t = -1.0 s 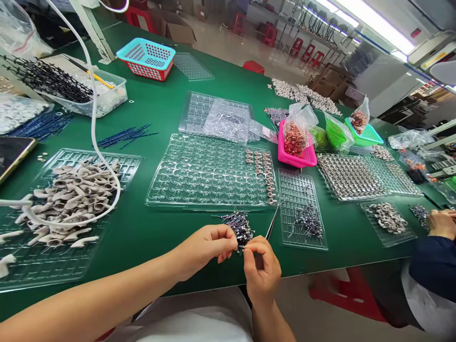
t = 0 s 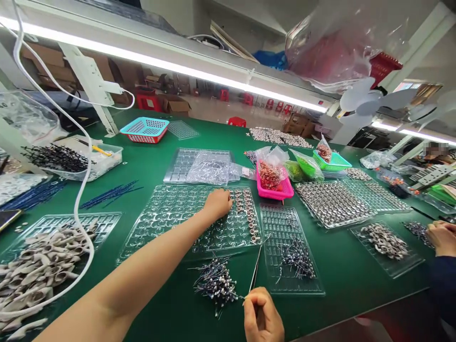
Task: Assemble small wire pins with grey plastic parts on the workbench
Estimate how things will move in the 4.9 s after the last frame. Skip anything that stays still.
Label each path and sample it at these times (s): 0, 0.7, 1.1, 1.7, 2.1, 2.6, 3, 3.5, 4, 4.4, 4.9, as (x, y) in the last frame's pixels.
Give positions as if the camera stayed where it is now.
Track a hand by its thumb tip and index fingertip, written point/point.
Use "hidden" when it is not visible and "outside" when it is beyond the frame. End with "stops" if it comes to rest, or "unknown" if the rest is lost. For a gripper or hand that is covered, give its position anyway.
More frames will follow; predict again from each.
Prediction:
grey plastic earbud shell: (229, 199) (208, 272) (209, 286) (210, 294) (211, 295) (213, 300) (218, 301) (219, 301) (219, 305) stops
thin blue wire pin: (242, 297) (242, 301) (235, 302) (232, 299) (231, 300) (228, 303) (227, 304) (226, 304) (224, 305) (225, 304) hidden
left hand: (235, 199)/(232, 195) (210, 276)/(218, 264) (208, 290)/(215, 286) (212, 299)/(220, 293) (211, 300)/(221, 292) (212, 303)/(220, 296) (213, 304)/(222, 298) (212, 304)/(222, 298) (215, 307)/(223, 304) stops
right hand: (250, 297)/(246, 307) (251, 303)/(248, 310) (245, 305)/(243, 308) (241, 307)/(239, 311) (239, 308)/(237, 312) (235, 308)/(232, 314) (233, 309)/(230, 316) (232, 309)/(230, 317) (229, 311)/(224, 309) (228, 313)/(225, 302) (226, 313)/(221, 302)

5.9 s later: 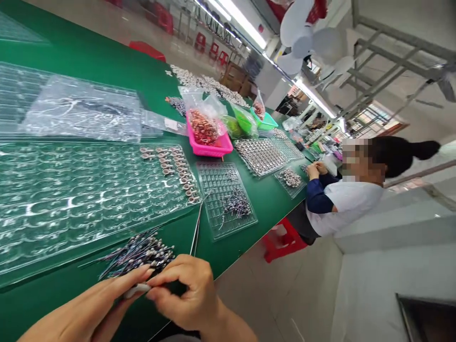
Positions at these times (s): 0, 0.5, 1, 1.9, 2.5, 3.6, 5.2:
grey plastic earbud shell: (138, 290) (131, 292) (155, 273) (146, 285) (154, 286) (139, 299) hidden
right hand: (144, 295)/(142, 293) (142, 301)/(143, 290) (163, 280)/(161, 282) (162, 283)/(159, 294) (171, 280)/(167, 293) (153, 300)/(150, 300) (154, 291)/(148, 290)

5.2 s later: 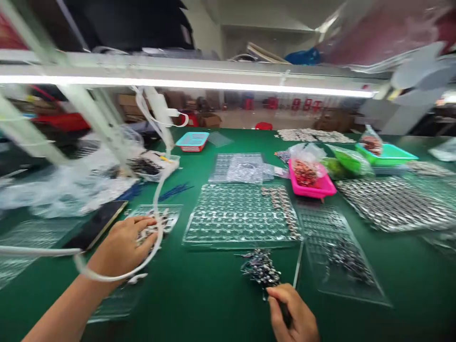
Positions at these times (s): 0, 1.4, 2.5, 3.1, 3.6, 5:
grey plastic earbud shell: hidden (261, 239) (252, 258) (244, 247) (246, 251) (246, 252)
thin blue wire pin: (265, 292) (273, 294) (285, 285) hidden hidden hidden
left hand: (162, 230)/(163, 223) (267, 245)/(268, 239) (255, 259)/(257, 262) (247, 249)/(251, 249) (250, 251)/(254, 252) (248, 253)/(254, 257)
right hand: (274, 300)/(270, 296) (286, 304)/(278, 301) (298, 291)/(293, 294) (267, 287)/(257, 271) (273, 284)/(264, 276) (269, 260)/(265, 260)

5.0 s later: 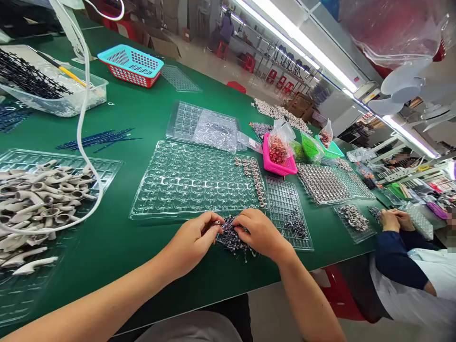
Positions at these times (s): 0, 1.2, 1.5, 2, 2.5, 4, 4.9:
grey plastic earbud shell: (217, 223) (218, 234) (216, 250) (217, 247) (215, 248) (228, 244) (227, 248)
thin blue wire pin: hidden (233, 253) (232, 257) (236, 256) (234, 260) (244, 250) (238, 253)
left hand: (221, 224)/(225, 227) (228, 238)/(231, 240) (230, 256)/(228, 264) (235, 254)/(227, 264) (235, 258)/(226, 266) (229, 247)/(238, 244) (228, 250)/(237, 239)
right hand: (237, 228)/(233, 228) (245, 259)/(239, 255) (238, 262)/(236, 257) (239, 261)/(238, 255) (239, 264)/(238, 262) (253, 258)/(252, 258) (244, 259)/(243, 256)

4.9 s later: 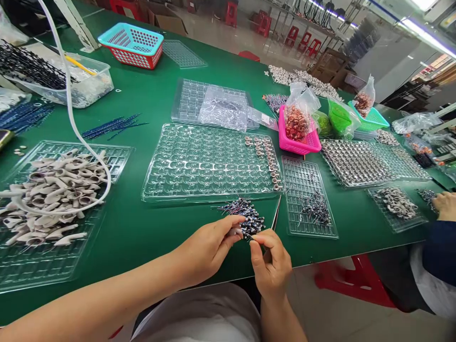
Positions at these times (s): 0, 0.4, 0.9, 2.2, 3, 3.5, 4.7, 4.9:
grey plastic earbud shell: (235, 232) (239, 232) (241, 233) (241, 235) (242, 238) (244, 243) (244, 247) (244, 247)
left hand: (236, 235)/(247, 224) (236, 234)/(244, 229) (238, 234)/(245, 230) (239, 237)/(245, 233) (241, 242)/(249, 233) (243, 246)/(253, 237) (244, 247)/(253, 240) (244, 249)/(254, 241)

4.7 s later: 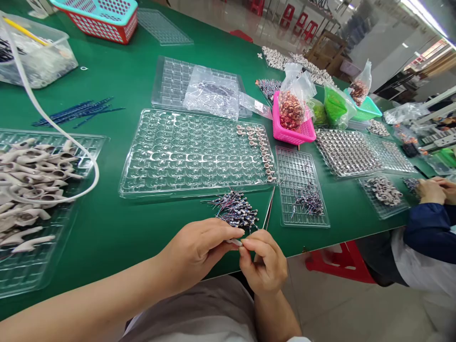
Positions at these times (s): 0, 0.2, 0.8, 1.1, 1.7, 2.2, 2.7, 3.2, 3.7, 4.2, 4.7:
grey plastic earbud shell: (236, 242) (236, 243) (238, 242) (238, 242) (237, 242) (236, 241) (236, 239) (238, 240) (241, 236) (241, 232) (248, 235)
left hand: (236, 243)/(246, 235) (236, 245)/(247, 236) (231, 240)/(246, 236) (231, 239)/(246, 236) (231, 240)/(243, 240) (231, 240)/(242, 239) (235, 244)/(240, 233) (237, 244)/(240, 244) (237, 248)/(241, 232) (232, 237)/(235, 236) (231, 237)/(227, 248)
right hand: (245, 247)/(243, 245) (246, 248)/(244, 246) (245, 247)/(247, 242) (243, 247)/(244, 244) (243, 248)/(242, 244) (242, 247)/(242, 243) (243, 248)/(243, 237) (246, 246)/(242, 239) (251, 239)/(247, 238) (250, 236)/(247, 238) (258, 236)/(255, 239)

